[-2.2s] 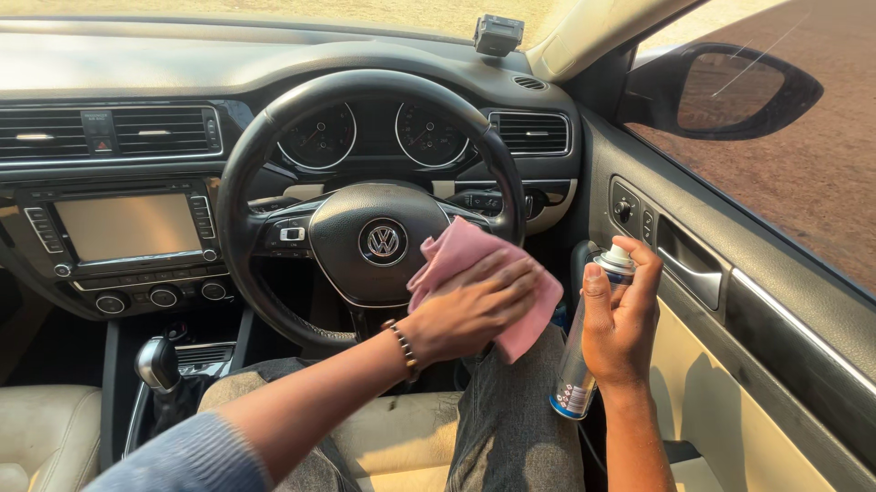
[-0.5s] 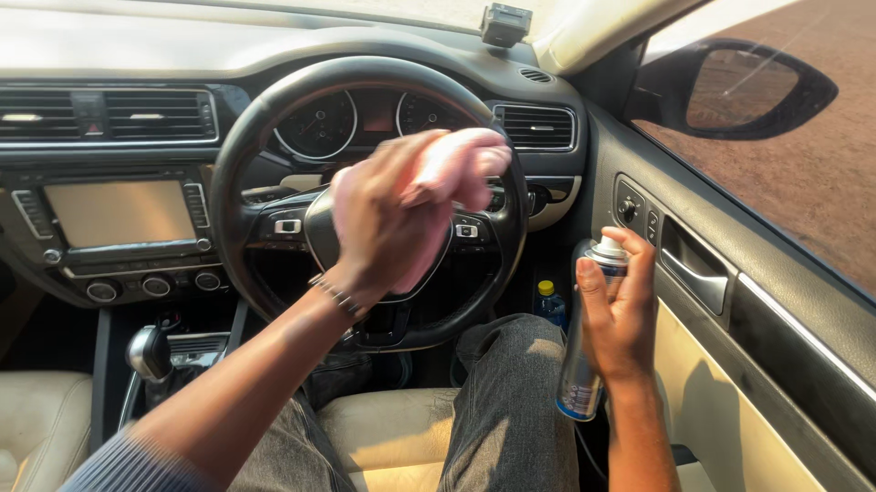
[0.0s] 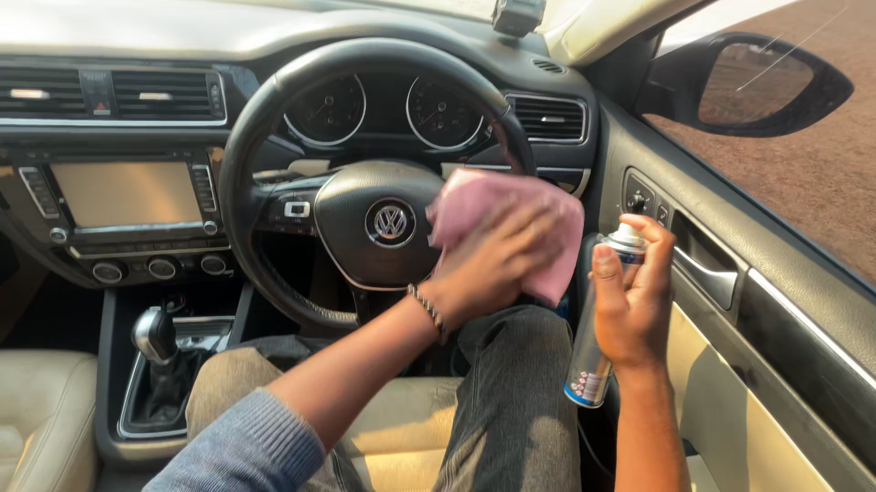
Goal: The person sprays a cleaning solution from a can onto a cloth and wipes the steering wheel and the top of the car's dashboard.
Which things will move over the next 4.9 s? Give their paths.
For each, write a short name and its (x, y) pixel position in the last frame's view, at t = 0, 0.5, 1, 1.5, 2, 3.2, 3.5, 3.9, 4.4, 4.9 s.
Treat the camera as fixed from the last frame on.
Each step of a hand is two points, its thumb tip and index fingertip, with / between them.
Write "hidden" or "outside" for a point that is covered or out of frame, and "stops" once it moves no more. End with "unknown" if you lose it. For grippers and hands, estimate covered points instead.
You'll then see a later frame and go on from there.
pink cloth: (506, 232) (466, 311) (480, 300) (492, 282) (481, 300) (240, 263) (261, 262) (270, 266) (447, 204) (459, 204)
aerosol spray can: (601, 317) (578, 321) (573, 328) (574, 334) (583, 334) (542, 340) (548, 341) (550, 341) (575, 348) (578, 339)
left hand: (517, 271)/(567, 239) (480, 361)/(513, 333) (505, 323)/(540, 290) (507, 304)/(513, 253) (484, 318)/(493, 277) (209, 255)/(234, 237) (242, 258)/(258, 240) (255, 261)/(272, 247) (495, 231)/(477, 191) (507, 227)/(480, 190)
right hand: (600, 249)/(622, 222) (567, 254)/(585, 229) (563, 260)/(583, 242) (562, 268)/(583, 247) (577, 268)/(596, 241) (534, 271)/(553, 241) (542, 274)/(565, 246) (549, 274)/(571, 249) (587, 277)/(614, 253) (588, 269)/(612, 244)

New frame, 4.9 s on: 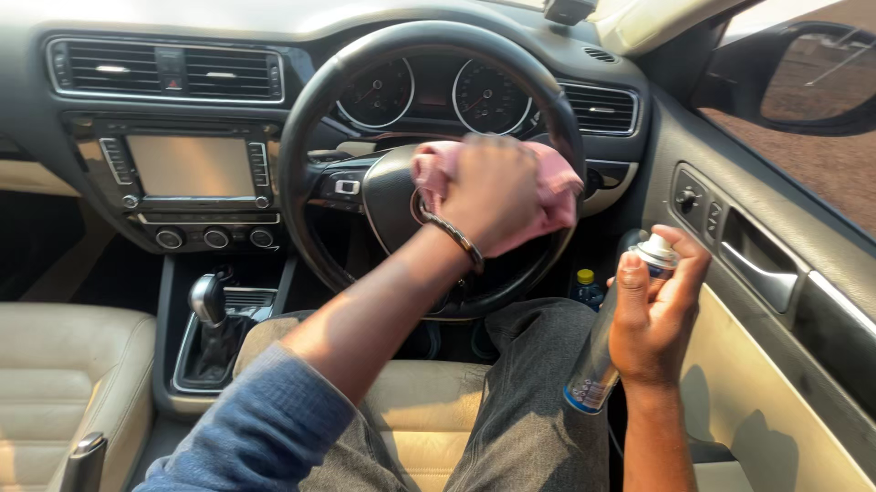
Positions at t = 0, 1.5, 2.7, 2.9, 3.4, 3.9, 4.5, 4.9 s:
pink cloth: (500, 189) (501, 189) (511, 192) (511, 190) (475, 309) (475, 317) (479, 313) (542, 292)
left hand: (547, 213)/(521, 175) (526, 199)/(516, 172) (552, 203)/(536, 192) (553, 215)/(538, 202) (509, 338)/(510, 281) (508, 350)/(509, 284) (506, 348)/(515, 287) (561, 330)/(599, 286)

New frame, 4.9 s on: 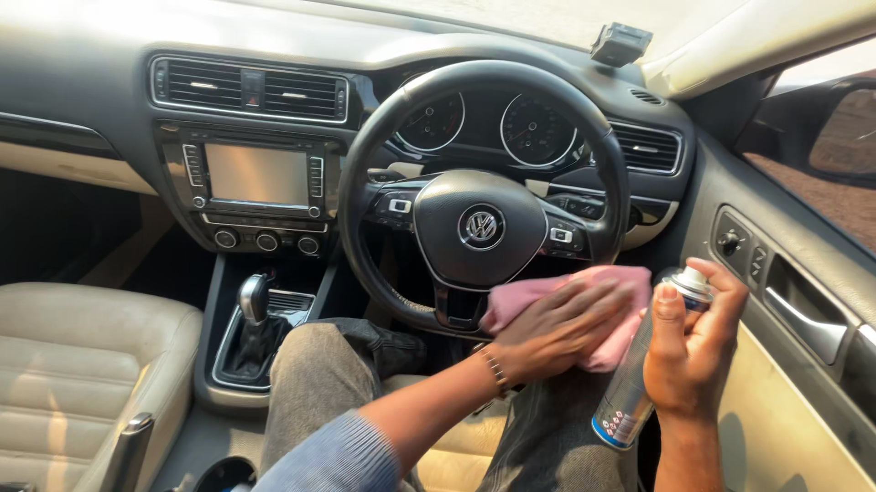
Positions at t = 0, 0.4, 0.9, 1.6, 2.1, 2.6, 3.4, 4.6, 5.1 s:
pink cloth: (568, 312) (598, 174) (412, 105) (389, 319) (346, 286) (352, 293) (446, 264) (434, 272) (429, 282)
aerosol spray can: (646, 359) (668, 361) (634, 352) (567, 342) (530, 335) (525, 338) (555, 360) (563, 367) (555, 368)
left hand: (586, 350)/(625, 309) (646, 162)/(643, 131) (428, 98)/(404, 77) (376, 298)/(369, 283) (332, 281)/(333, 268) (340, 291)/(341, 278) (478, 268)/(481, 220) (461, 280)/(456, 268) (464, 286)/(464, 263)
right hand: (666, 288)/(694, 267) (688, 286)/(718, 266) (648, 278)/(674, 253) (565, 276)/(587, 248) (515, 273)/(538, 249) (515, 272)/(542, 247) (565, 291)/(615, 259) (575, 298)/(616, 269) (564, 299)/(600, 269)

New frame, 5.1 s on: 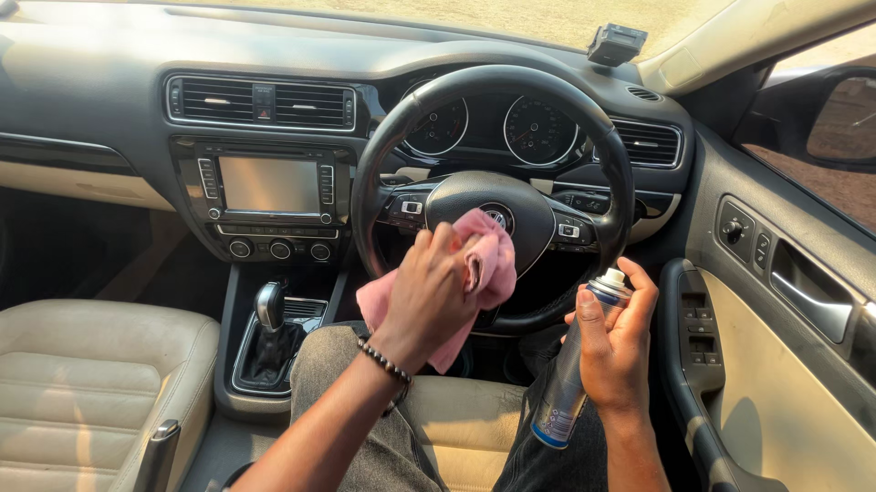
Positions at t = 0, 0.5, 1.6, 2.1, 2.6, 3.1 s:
pink cloth: (449, 280) (450, 285) (467, 286) (474, 248) (480, 256) (458, 251)
aerosol spray can: (576, 359) (582, 347) (611, 300) (570, 269) (590, 322) (572, 329)
left hand: (483, 284)/(482, 261) (479, 287)/(481, 255) (485, 314)/(500, 241) (500, 248)/(501, 221) (504, 255)/(511, 218) (481, 251)/(488, 225)
right hand: (583, 292)/(615, 262) (567, 288)/(596, 270) (622, 262)/(654, 189) (560, 210)/(587, 171) (591, 260)/(616, 225) (566, 269)/(584, 234)

